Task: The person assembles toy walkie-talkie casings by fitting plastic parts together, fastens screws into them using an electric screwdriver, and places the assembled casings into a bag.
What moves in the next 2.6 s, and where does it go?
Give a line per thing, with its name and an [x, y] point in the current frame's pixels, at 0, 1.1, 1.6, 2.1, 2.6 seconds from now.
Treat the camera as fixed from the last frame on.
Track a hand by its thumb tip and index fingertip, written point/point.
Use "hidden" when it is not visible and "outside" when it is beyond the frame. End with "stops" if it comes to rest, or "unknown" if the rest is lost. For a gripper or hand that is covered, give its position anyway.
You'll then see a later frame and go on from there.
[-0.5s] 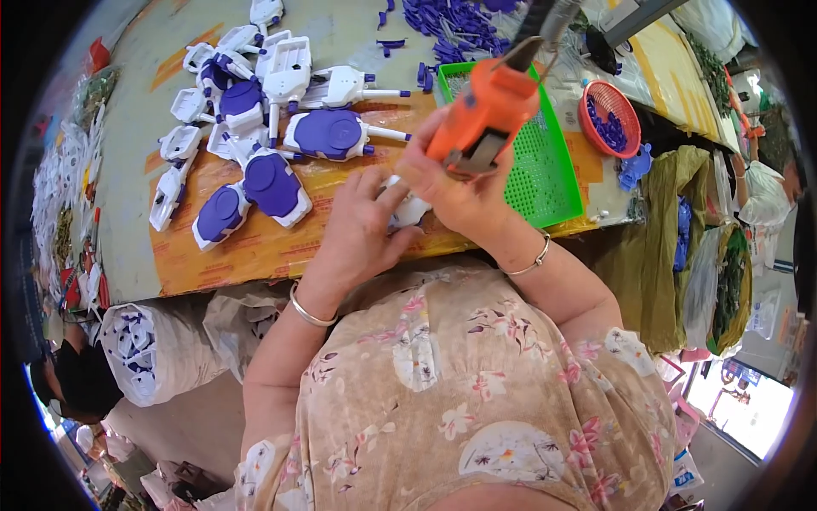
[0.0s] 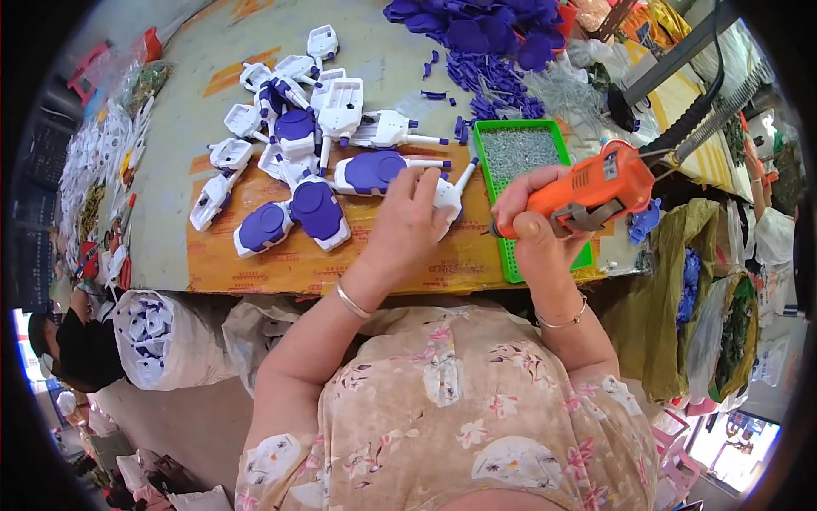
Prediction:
orange electric screwdriver: [581, 195] [625, 171] [621, 169] [620, 171] [636, 182]
white and purple walkie-talkie casing: [437, 204] [405, 172] stops
white and purple walkie-talkie casing: [371, 174] [414, 249] [426, 249] stops
left hand: [440, 210]/[437, 177] [413, 238]/[434, 217] [428, 269]/[434, 225] [421, 274]/[432, 224] [432, 273]/[439, 226]
right hand: [506, 224]/[531, 183] [577, 170]/[584, 164] [574, 170]/[582, 163] [573, 170]/[583, 163] [565, 180]/[588, 169]

